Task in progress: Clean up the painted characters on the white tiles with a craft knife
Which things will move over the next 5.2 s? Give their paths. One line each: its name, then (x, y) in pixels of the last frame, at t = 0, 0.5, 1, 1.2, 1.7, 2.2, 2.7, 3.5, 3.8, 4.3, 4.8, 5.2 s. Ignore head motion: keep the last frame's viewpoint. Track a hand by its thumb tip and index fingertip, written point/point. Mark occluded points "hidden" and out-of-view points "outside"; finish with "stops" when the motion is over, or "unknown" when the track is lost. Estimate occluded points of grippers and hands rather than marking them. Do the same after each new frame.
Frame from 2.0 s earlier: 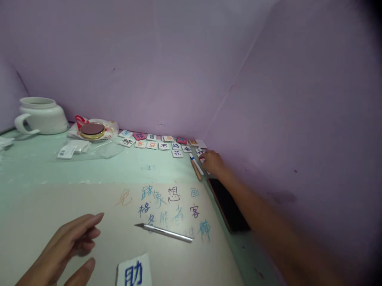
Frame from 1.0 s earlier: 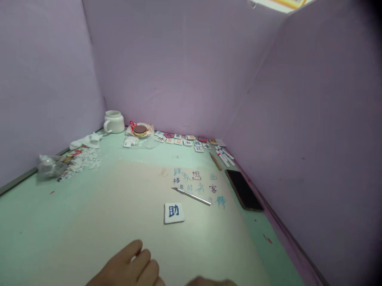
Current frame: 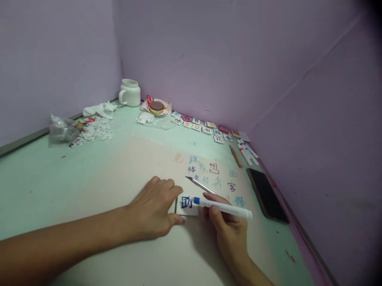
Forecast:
white marker with blue band: (221, 207) (216, 206) (211, 206) (210, 206) (211, 207) (212, 208) (212, 209) (210, 203) (210, 202) (213, 200) (213, 203) (213, 205)
right hand: (210, 204)/(205, 197) (205, 204)/(199, 198) (200, 204)/(195, 198) (198, 204)/(193, 199) (201, 206)/(195, 203) (202, 207)/(196, 205) (202, 207)/(196, 204) (201, 201)/(196, 198) (201, 200)/(196, 197) (204, 199)/(199, 197) (204, 200)/(199, 200) (204, 203)/(199, 202)

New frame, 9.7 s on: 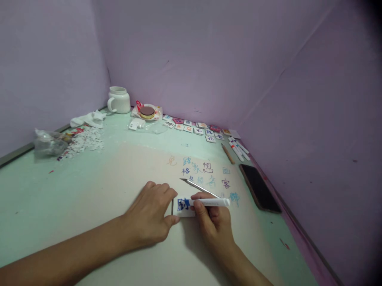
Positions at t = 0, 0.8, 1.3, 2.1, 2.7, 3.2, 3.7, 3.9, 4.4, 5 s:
white marker with blue band: (206, 203) (206, 200) (215, 199) (212, 198) (209, 198) (213, 198) (213, 198) (214, 199) (213, 201) (212, 202)
right hand: (197, 202)/(192, 200) (197, 200)/(192, 198) (206, 197)/(200, 195) (203, 197)/(198, 197) (200, 198)/(195, 197) (204, 195)/(198, 198) (205, 195)/(199, 199) (206, 196)/(200, 201) (205, 199)/(200, 204) (204, 201)/(199, 204)

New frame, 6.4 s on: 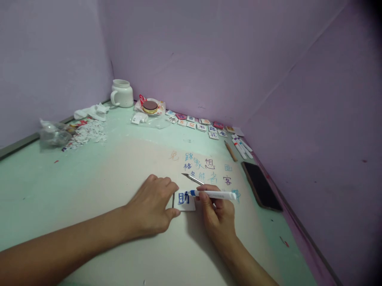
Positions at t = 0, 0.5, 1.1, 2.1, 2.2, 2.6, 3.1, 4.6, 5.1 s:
white marker with blue band: (211, 194) (213, 194) (212, 194) (212, 196) (211, 196) (212, 198) (211, 197) (217, 264) outside
left hand: (175, 209)/(177, 196) (175, 210)/(176, 197) (175, 210)/(177, 197) (176, 210)/(176, 197) (176, 210)/(176, 197) (176, 210)/(177, 197) (175, 209)/(176, 196) (176, 267)/(202, 223) outside/(215, 252)
right hand: (203, 193)/(198, 192) (203, 192)/(198, 192) (202, 192)/(198, 192) (202, 195)/(198, 195) (202, 195)/(198, 195) (202, 197)/(198, 198) (202, 197)/(197, 197) (198, 256)/(197, 253) unknown

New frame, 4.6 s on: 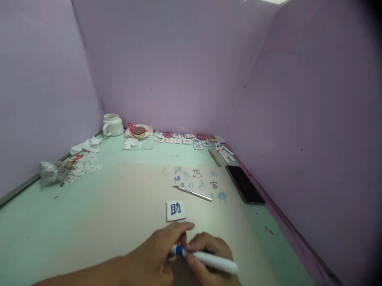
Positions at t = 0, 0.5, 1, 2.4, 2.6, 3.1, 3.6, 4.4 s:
white marker with blue band: (205, 258) (207, 276) hidden (219, 155) stops
white tile with blue character 助: (175, 211) (175, 211) (175, 211) (176, 211) (176, 211) (179, 202) (168, 207) (165, 211)
left hand: (171, 270)/(190, 226) outside/(202, 247) (165, 229)/(177, 205) (169, 220)/(173, 206) (168, 217)/(173, 201) (170, 212)/(171, 194) (155, 194)/(157, 176) (161, 220)/(171, 202)

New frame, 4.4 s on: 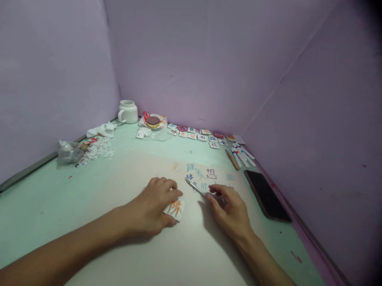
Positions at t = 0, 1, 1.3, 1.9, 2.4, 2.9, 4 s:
white tile with blue character 助: (175, 209) (171, 195) (167, 195) (161, 195) (170, 196) (189, 206) (183, 210)
left hand: (170, 219)/(182, 201) (161, 196)/(180, 185) unknown
right hand: (209, 195)/(209, 189) (215, 191)/(213, 188) (219, 192)/(215, 189) (218, 193)/(213, 191) (207, 199)/(204, 194) (203, 209)/(198, 210) (256, 169)/(252, 167)

